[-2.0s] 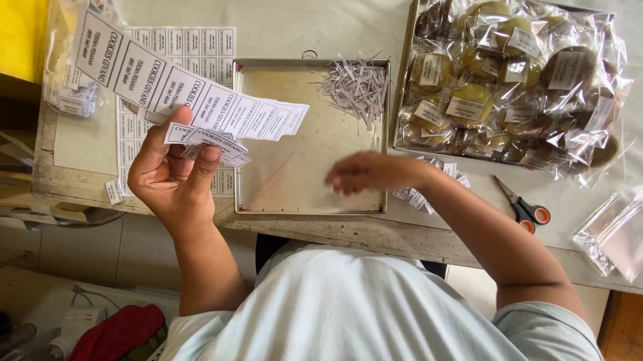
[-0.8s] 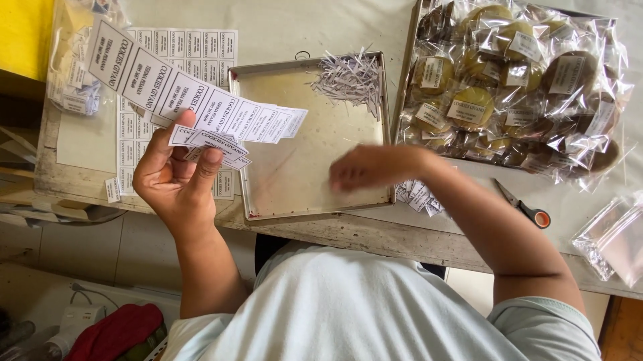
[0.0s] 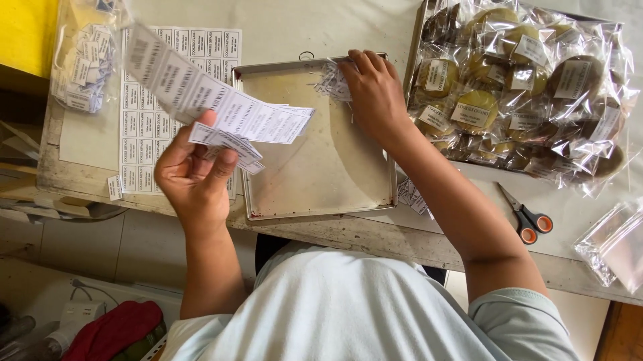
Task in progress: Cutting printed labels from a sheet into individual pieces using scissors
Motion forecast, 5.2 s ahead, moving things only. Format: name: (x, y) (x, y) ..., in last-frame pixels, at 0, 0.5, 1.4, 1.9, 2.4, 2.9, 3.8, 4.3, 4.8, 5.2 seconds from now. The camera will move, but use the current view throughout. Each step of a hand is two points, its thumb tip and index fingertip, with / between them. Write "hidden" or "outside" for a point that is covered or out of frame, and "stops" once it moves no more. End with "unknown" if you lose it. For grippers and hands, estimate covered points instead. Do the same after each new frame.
black and orange scissors: (523, 213) (523, 213) (523, 213) (523, 213) (521, 216) (522, 215) (443, 170) (420, 140) (457, 131) (455, 138)
printed label strip: (213, 100) (289, 133) (270, 121) (268, 120) (268, 121) (269, 125) (280, 102) (345, 166) (346, 160) (332, 114)
printed label strip: (221, 107) (283, 133) (273, 115) stops
small bunch of cut labels: (228, 146) (271, 134) (363, 153) (371, 167) stops
pile of thin paper trimmings: (343, 79) (355, 83) stops
left hand: (231, 151)/(206, 120) (282, 134)/(273, 98) (354, 157)/(318, 98) (273, 137)/(253, 110) (278, 145)/(259, 105) (278, 147)/(257, 95) (280, 142)/(266, 96) (320, 173)/(332, 149) (293, 169)/(295, 161) (256, 140)/(249, 142)
right hand: (364, 85)/(342, 63) (289, 151)/(290, 122) (347, 149)/(348, 128) (408, 162)/(405, 137) (521, 238)/(538, 231) (524, 235)/(536, 223) (418, 193)/(432, 162) (398, 150)/(394, 126) (403, 140)/(433, 131) (410, 129)/(436, 128)

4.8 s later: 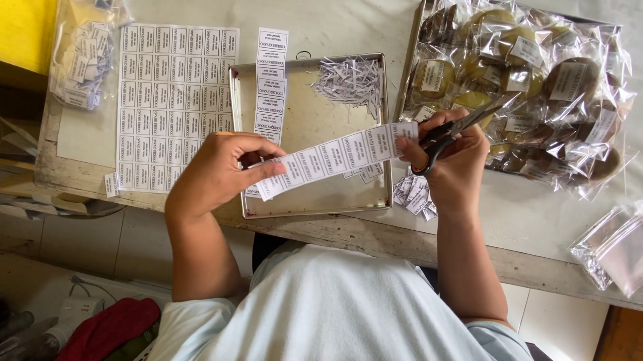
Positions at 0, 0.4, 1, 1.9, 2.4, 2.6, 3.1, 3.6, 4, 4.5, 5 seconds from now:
black and orange scissors: (450, 130) (447, 137) (375, 154) (372, 160) (373, 158) (373, 157) (375, 155) (370, 168) (388, 158) (371, 178) (370, 173)
printed label strip: (338, 157) (324, 112) (295, 117) (319, 125) (317, 125) (319, 125) (325, 132) (322, 144) (324, 149) (309, 135) (318, 139)
left hand: (286, 167)/(288, 159) (249, 137)/(243, 139) (327, 131)/(322, 127) (344, 142)/(337, 132) (343, 141)/(339, 133) (344, 141)/(339, 134) (350, 147)/(346, 142) (348, 157)/(343, 153) (353, 162)/(349, 155) (333, 147)/(329, 140) (344, 152)/(337, 144)
right hand: (397, 139)/(428, 130) (404, 127)/(430, 127) (351, 194)/(354, 156) (352, 197)/(356, 168) (350, 191)/(357, 167) (351, 191)/(359, 172) (351, 188)/(365, 174) (345, 189)/(355, 183) (360, 169)/(368, 171) (346, 207)/(354, 184) (347, 203)/(356, 184)

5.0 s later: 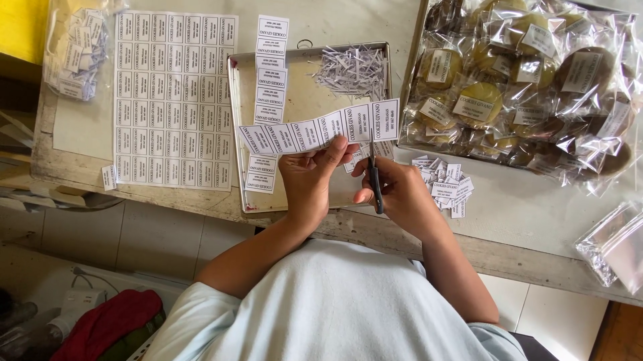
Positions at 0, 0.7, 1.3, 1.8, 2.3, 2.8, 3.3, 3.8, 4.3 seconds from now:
black and orange scissors: (373, 166) (376, 164) (376, 162) (380, 163) (375, 167) (390, 156) (412, 154) (379, 166) (380, 166)
printed label strip: (320, 130) (322, 131) (322, 133) (328, 137) (325, 145) (325, 144) (336, 130) stops
left hand: (346, 144)/(340, 136) (348, 144)/(341, 136) (347, 146)/(344, 138) (352, 149)/(348, 145) (350, 158)/(345, 150) (350, 157)/(348, 152) (330, 142)/(321, 132) stops
right hand: (349, 197)/(358, 178) (351, 197)/(361, 176) (353, 194)/(362, 178) (355, 195)/(367, 178) (349, 190)/(359, 182) (363, 165)/(369, 167) (377, 175)/(389, 157) (353, 197)/(362, 177) (354, 198)/(363, 177)

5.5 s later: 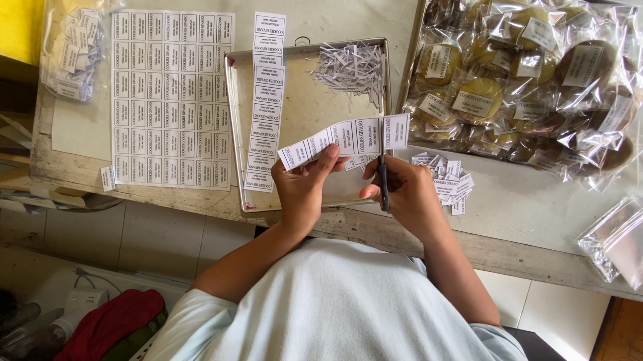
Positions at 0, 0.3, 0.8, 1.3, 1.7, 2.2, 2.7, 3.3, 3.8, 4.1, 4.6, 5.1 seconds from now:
black and orange scissors: (382, 165) (380, 166) (403, 148) (377, 175) (375, 166) (378, 166) (380, 165) (381, 165) (378, 168) (398, 153) (381, 170) (374, 167)
printed label strip: (344, 138) (343, 143) (339, 148) (339, 123) (347, 127) (348, 127) (349, 127) (353, 137) (343, 148) (346, 149) (348, 124) (356, 129)
left hand: (337, 152)/(328, 141) (337, 155)/(329, 144) (345, 157)/(338, 147) (317, 138)/(311, 133) (323, 143)/(317, 137) (324, 144)/(319, 138) (326, 145)/(322, 141) (329, 153)/(325, 146) (332, 158)/(328, 151) (337, 157)/(333, 150) (331, 143)/(325, 133) (336, 146)/(331, 136)
right hand: (356, 191)/(367, 180) (353, 189)/(364, 184) (370, 154)/(378, 157) (353, 205)/(362, 182) (351, 198)/(361, 179) (353, 199)/(362, 178) (356, 193)/(367, 183) (356, 193)/(366, 185) (353, 189)/(364, 189) (368, 161)/(375, 161) (353, 200)/(361, 176) (350, 199)/(360, 180)

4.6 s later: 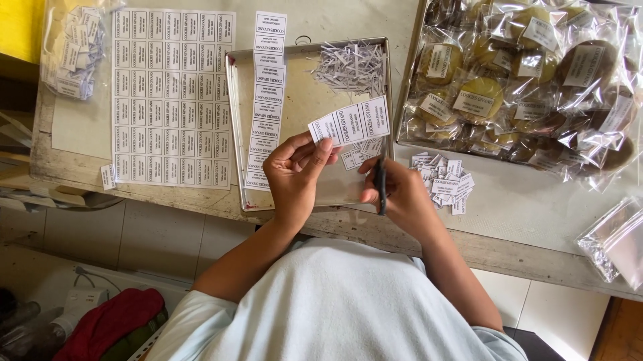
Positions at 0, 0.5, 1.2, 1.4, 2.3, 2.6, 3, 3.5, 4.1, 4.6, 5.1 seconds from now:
black and orange scissors: (381, 169) (374, 167) (378, 165) (380, 165) (402, 154) (407, 155) (371, 175) (371, 172) stops
printed label strip: (349, 123) (356, 129) (360, 130) (363, 135) (360, 149) (362, 137) (364, 131) (365, 133) (365, 134) (368, 137) (371, 142)
left hand: (331, 143)/(325, 133) (336, 146)/(331, 135) (341, 148)/(335, 137) (342, 153)/(338, 141) (354, 159)/(348, 148) (345, 153)/(338, 138) (344, 149)/(337, 134) (345, 151)/(338, 137) (345, 151)/(339, 139) (347, 153)/(342, 139) (351, 158)/(347, 144)
right hand: (353, 199)/(361, 175) (350, 198)/(360, 180) (356, 195)/(366, 183) (356, 194)/(366, 182) (370, 163)/(381, 163) (371, 176)/(386, 156) (349, 207)/(359, 187) (348, 205)/(358, 186) (349, 206)/(359, 187) (353, 202)/(364, 188) (352, 197)/(363, 186)

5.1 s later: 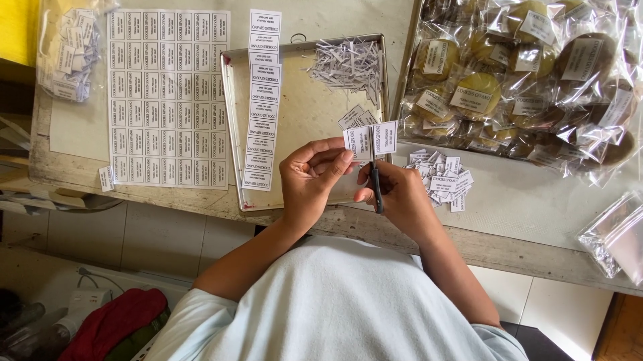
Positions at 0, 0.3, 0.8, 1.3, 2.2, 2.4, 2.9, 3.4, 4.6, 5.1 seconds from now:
square metal tray: (305, 122) (305, 122) (306, 123) (311, 112) (305, 105) stops
black and orange scissors: (374, 169) (375, 168) (388, 159) (382, 156) (439, 86) (420, 114) (425, 121) (429, 125) (434, 119) (436, 117)
printed label strip: (368, 140) (359, 145) (334, 122) (335, 98) (383, 19) (382, 13) (399, 38) stops
left hand: (348, 157)/(344, 142) (350, 158)/(346, 144) (329, 134)/(323, 121) (330, 108)/(325, 98) (390, 56)/(394, 19) (396, 61)/(394, 19) (411, 77)/(418, 55) (412, 80)/(418, 61) (414, 82)/(419, 58) (414, 80)/(420, 55)
right hand: (350, 195)/(361, 184) (351, 190)/(361, 186) (362, 176)/(373, 168) (355, 180)/(367, 164) (407, 155)/(392, 110) (397, 181)/(390, 126) (408, 190)/(403, 149) (412, 191)/(406, 143) (403, 176)/(410, 141) (405, 181)/(413, 136)

